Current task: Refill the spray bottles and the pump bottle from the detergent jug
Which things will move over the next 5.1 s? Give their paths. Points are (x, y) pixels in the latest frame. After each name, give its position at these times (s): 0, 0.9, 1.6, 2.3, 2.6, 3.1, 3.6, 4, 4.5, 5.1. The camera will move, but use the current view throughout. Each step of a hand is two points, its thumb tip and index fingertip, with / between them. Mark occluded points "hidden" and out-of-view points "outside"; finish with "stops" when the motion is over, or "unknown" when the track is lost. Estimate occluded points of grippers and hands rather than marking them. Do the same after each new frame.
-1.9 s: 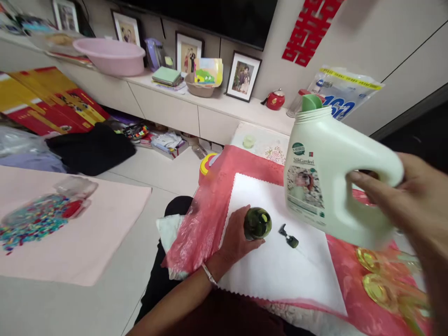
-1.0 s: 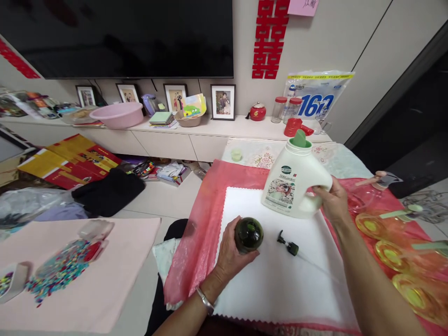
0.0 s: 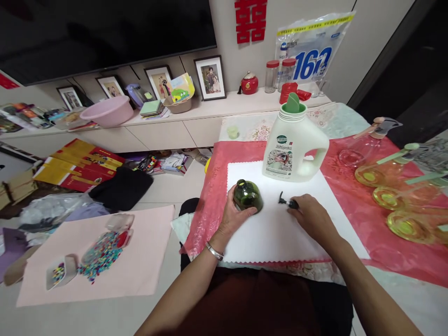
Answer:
dark pump head with tube: (289, 203) (290, 161) (255, 186) (257, 188) (255, 191) stops
left hand: (256, 209)/(237, 185) (262, 218)/(243, 188) (263, 218)/(244, 188) (263, 216)/(244, 188) (262, 217)/(244, 188) (260, 214)/(242, 188) (260, 213)/(243, 189) (262, 216)/(243, 188) stops
right hand: (291, 209)/(290, 206) (279, 174)/(281, 160) (253, 196)/(253, 191) (250, 199)/(252, 186) (251, 198)/(252, 189) stops

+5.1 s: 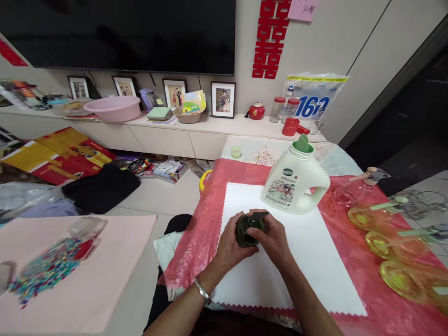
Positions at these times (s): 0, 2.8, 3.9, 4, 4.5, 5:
dark green round bottle: (248, 231) (339, 205) (343, 206) stops
dark pump head with tube: (257, 219) (363, 193) stops
left hand: (257, 249)/(242, 214) (249, 243)/(251, 222) (249, 243)/(255, 222) (249, 246)/(255, 223) (247, 247)/(250, 226) (245, 242)/(246, 223)
right hand: (248, 229)/(250, 217) (331, 204)/(345, 206) (268, 237)/(267, 226) (264, 235)/(263, 227) (261, 238)/(260, 231) (279, 246)/(279, 235)

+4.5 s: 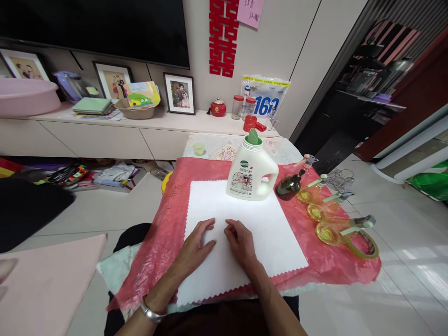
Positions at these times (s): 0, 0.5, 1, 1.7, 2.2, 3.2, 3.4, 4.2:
pale green detergent jug: (251, 170) (251, 170) (251, 170) (251, 170) (251, 170) (251, 170) (251, 170) (250, 193)
left hand: (212, 240)/(215, 221) (210, 236)/(211, 218) (205, 246)/(208, 213) (202, 244)/(212, 218) (203, 245)/(213, 219) (203, 239)/(217, 213) (210, 230)/(213, 212) (212, 228)/(212, 214)
right hand: (225, 229)/(225, 223) (240, 232)/(242, 222) (243, 241)/(257, 211) (247, 237)/(254, 213) (246, 238)/(253, 214) (263, 204)/(269, 189) (272, 183)/(278, 168) (264, 189)/(266, 184)

